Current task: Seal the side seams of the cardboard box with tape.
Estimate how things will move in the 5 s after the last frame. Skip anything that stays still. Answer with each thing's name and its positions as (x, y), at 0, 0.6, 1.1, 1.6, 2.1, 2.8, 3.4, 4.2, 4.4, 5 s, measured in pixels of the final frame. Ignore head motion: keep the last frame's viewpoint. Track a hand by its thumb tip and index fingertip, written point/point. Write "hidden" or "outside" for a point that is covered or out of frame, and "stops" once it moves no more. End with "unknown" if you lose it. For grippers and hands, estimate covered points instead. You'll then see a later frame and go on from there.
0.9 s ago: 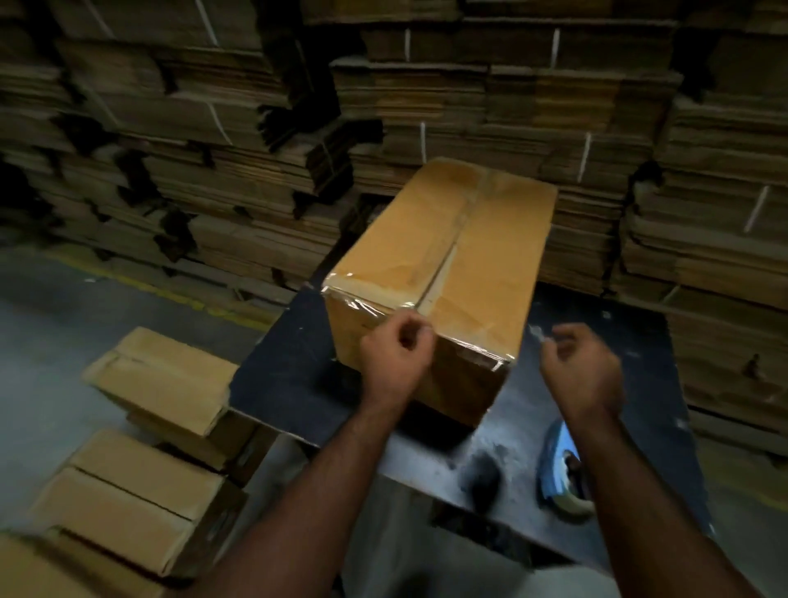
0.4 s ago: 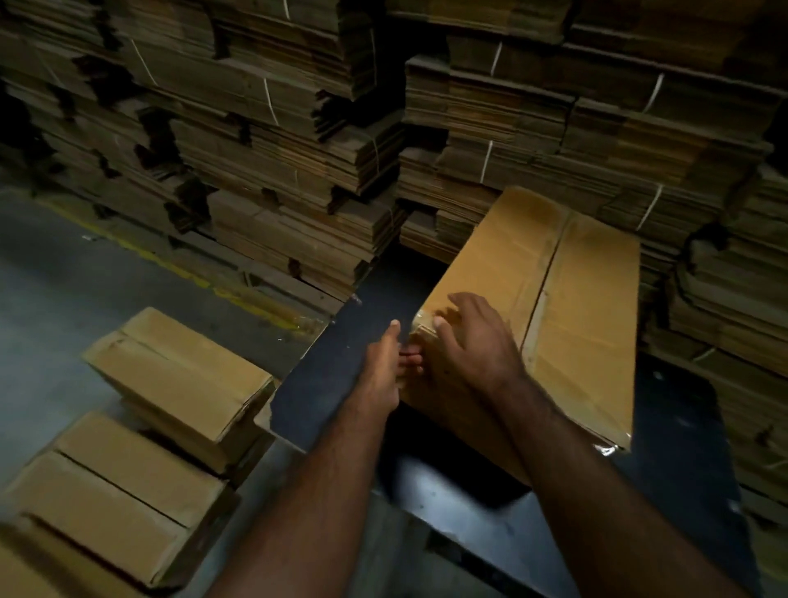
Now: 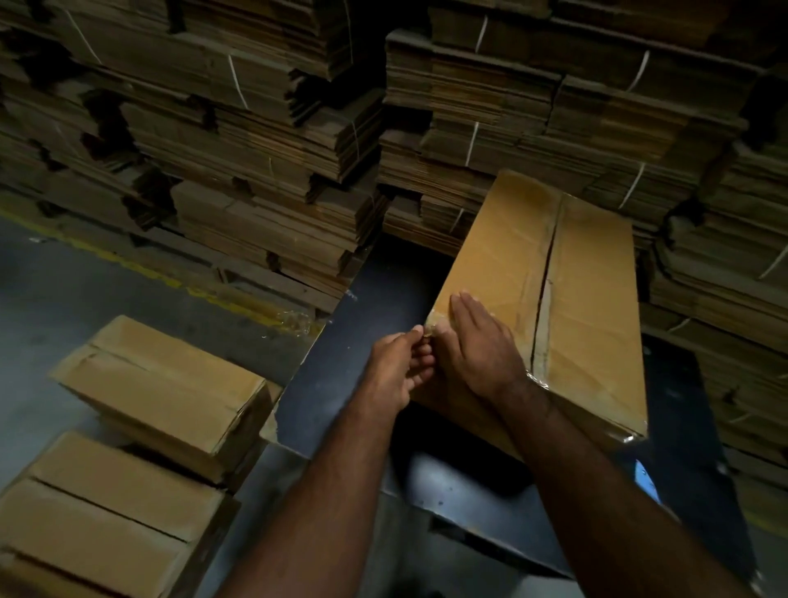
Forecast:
strip of clear packing tape: (526, 377) (539, 389) (546, 383) (541, 384) (537, 381) (539, 385) (543, 388) (561, 393) (568, 394) (561, 393)
left hand: (422, 332)/(430, 342) (417, 333)/(427, 344) (455, 336)/(460, 308) (475, 354)/(480, 320) (505, 361)/(497, 329) (575, 399)/(565, 358) (588, 409)/(572, 365) (653, 442)/(646, 393) (664, 444)/(650, 394) (648, 441)/(641, 399)
right hand: (444, 326)/(457, 295) (447, 342)/(460, 311) (468, 356)/(477, 319) (507, 355)/(519, 327) (541, 375)/(560, 349) (591, 400)/(598, 379) (599, 419)/(614, 381) (690, 432)/(658, 436) (673, 437)/(669, 439) (709, 426)/(697, 426)

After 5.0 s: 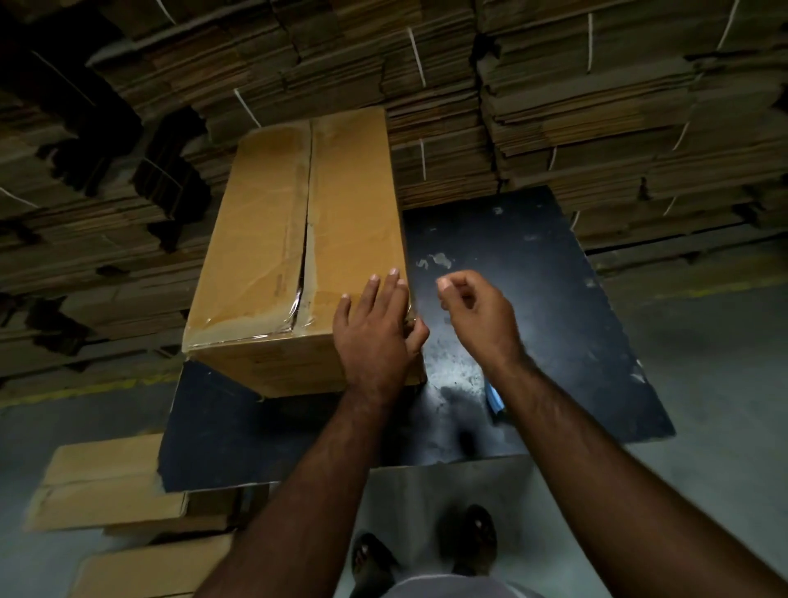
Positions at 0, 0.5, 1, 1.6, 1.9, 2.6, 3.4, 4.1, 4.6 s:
left hand: (418, 322)/(398, 287) (395, 336)/(375, 297) (392, 339)/(375, 295) (390, 348)/(377, 297) (382, 344)/(381, 297) (334, 331)/(331, 294) (333, 331)/(333, 296) (331, 331)/(336, 295) (225, 308)/(189, 288)
right hand: (441, 282)/(440, 286) (403, 337)/(420, 303) (397, 297)/(412, 279) (398, 277)/(423, 253) (393, 290)/(409, 269) (354, 322)/(358, 285) (367, 322)/(366, 287) (390, 292)/(411, 269) (364, 299)/(404, 263)

